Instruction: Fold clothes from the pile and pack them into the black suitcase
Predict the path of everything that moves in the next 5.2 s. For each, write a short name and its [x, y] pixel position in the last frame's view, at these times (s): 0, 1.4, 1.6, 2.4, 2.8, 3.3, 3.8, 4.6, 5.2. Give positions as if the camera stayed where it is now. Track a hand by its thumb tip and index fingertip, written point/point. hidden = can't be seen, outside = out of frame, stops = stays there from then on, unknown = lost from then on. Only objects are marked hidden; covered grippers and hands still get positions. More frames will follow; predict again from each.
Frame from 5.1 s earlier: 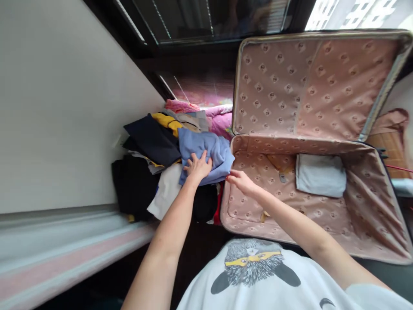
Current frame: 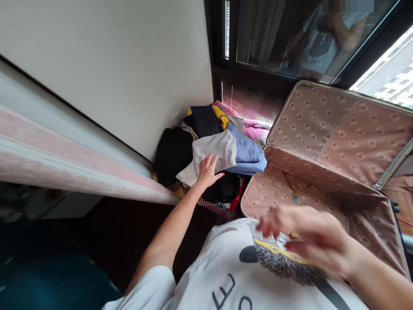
light gray folded garment: [215, 151] [273, 179] [286, 189] [321, 200] [330, 203] [328, 206] [333, 207] stops
blue folded garment: [246, 148] [246, 148] [246, 148] [246, 148] [246, 148] [246, 148] [246, 148] [300, 144] [303, 204]
left hand: [222, 172]/[219, 156] [265, 193]/[285, 192] [287, 205]/[300, 205] [302, 208]/[300, 203] [315, 216]/[314, 205] [304, 203]/[307, 197] [230, 161]/[237, 149] [285, 134]/[293, 125] [299, 184]/[296, 179]
right hand: [299, 257]/[277, 243] [304, 182]/[278, 179] [299, 197]/[294, 196] unknown

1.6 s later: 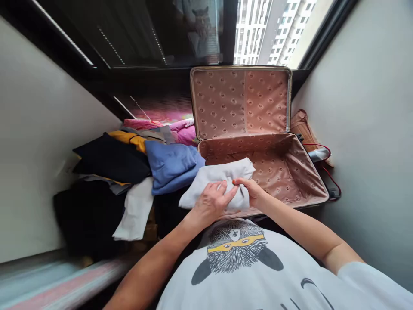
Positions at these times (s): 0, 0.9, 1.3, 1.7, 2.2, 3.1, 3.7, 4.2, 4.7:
light gray folded garment: [219, 183] [262, 163] [271, 159] stops
blue folded garment: [173, 164] [173, 164] [173, 164] [173, 164] [177, 158] [202, 140] [252, 173] [245, 164] [244, 165]
left hand: [226, 197]/[237, 189] [254, 177]/[252, 173] [266, 175]/[263, 167] [249, 176]/[250, 169] [170, 181]/[170, 165] [178, 141]/[185, 126] [240, 162]/[238, 158] [243, 169]/[233, 158] [241, 167]/[235, 161]

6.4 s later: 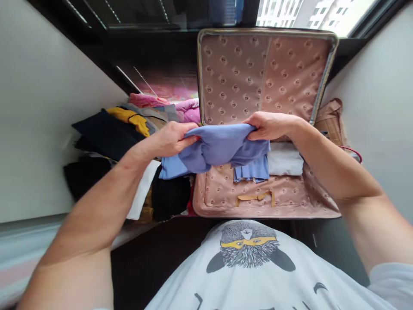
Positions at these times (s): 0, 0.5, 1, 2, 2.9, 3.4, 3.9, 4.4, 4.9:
blue folded garment with white trim: [223, 146] [256, 164] [256, 182] [257, 188] stops
blue folded garment: [174, 167] [174, 167] [174, 167] [174, 167] [174, 167] [177, 155] [176, 152] [175, 139] [225, 157]
left hand: [200, 138]/[196, 140] [244, 183]/[250, 181] [246, 189]/[251, 180] [248, 189]/[250, 170] [162, 194]/[165, 191] [162, 172]/[163, 173] [157, 162]/[161, 162] [147, 177]/[155, 174] [210, 151]/[221, 156]
right hand: [246, 133]/[243, 135] [279, 183]/[271, 179] [272, 207]/[259, 197] [266, 205]/[252, 190] [180, 169]/[178, 167] [185, 164]/[179, 158] [184, 169]/[172, 156] [186, 138]/[186, 131] [229, 169]/[218, 163]

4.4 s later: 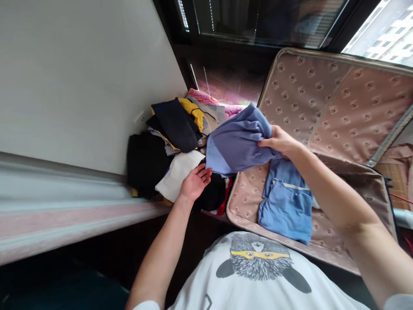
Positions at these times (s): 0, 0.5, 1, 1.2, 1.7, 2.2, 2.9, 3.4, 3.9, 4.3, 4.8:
blue folded garment: [240, 142] [269, 170] [257, 167] [256, 168] [255, 169] [259, 167] stops
blue folded garment: hidden [224, 154] [224, 154] [224, 154] [224, 154] [224, 154] [219, 158] [216, 159] [251, 175] [258, 198] [254, 199]
left hand: [199, 167]/[205, 166] [256, 160]/[263, 168] unknown
right hand: [253, 144]/[251, 137] [271, 183]/[260, 174] [253, 188]/[250, 176] [256, 183]/[255, 171] [255, 180]/[257, 165] [249, 156]/[247, 155] [224, 155]/[220, 151] [223, 161]/[221, 159] [272, 176]/[264, 170] [265, 189]/[261, 185] [253, 190]/[250, 185]

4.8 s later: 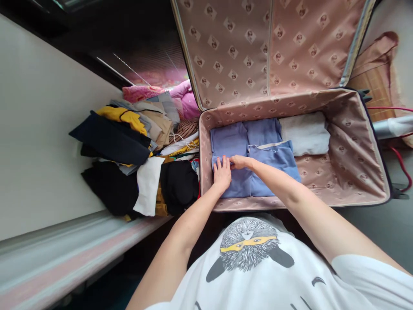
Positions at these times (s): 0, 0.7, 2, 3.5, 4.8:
black folded garment: [179, 185] [179, 185] [179, 185] [179, 185] [174, 195]
left hand: [229, 177]/[228, 159] [234, 191]/[228, 162] [120, 145]/[110, 151] [115, 160]/[102, 157] [159, 190]/[143, 178]
right hand: [233, 167]/[229, 163] [234, 175]/[230, 163] [229, 181]/[229, 175] [121, 157]/[116, 144] [169, 190]/[164, 184]

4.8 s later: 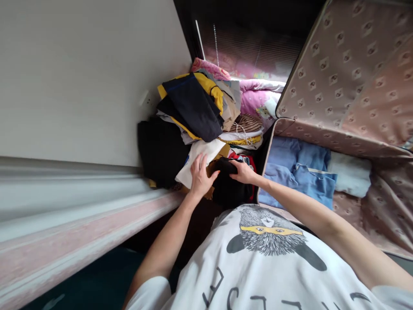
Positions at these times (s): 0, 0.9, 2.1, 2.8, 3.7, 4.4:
black folded garment: [229, 181] [292, 205] [346, 210] [361, 217] [350, 203] [338, 211]
left hand: [218, 170]/[209, 154] [286, 193]/[284, 189] unknown
right hand: [231, 175]/[226, 167] [346, 201]/[327, 184] [368, 209]/[364, 205] [399, 212]/[396, 206] [381, 200]/[372, 193] [361, 205]/[350, 197]

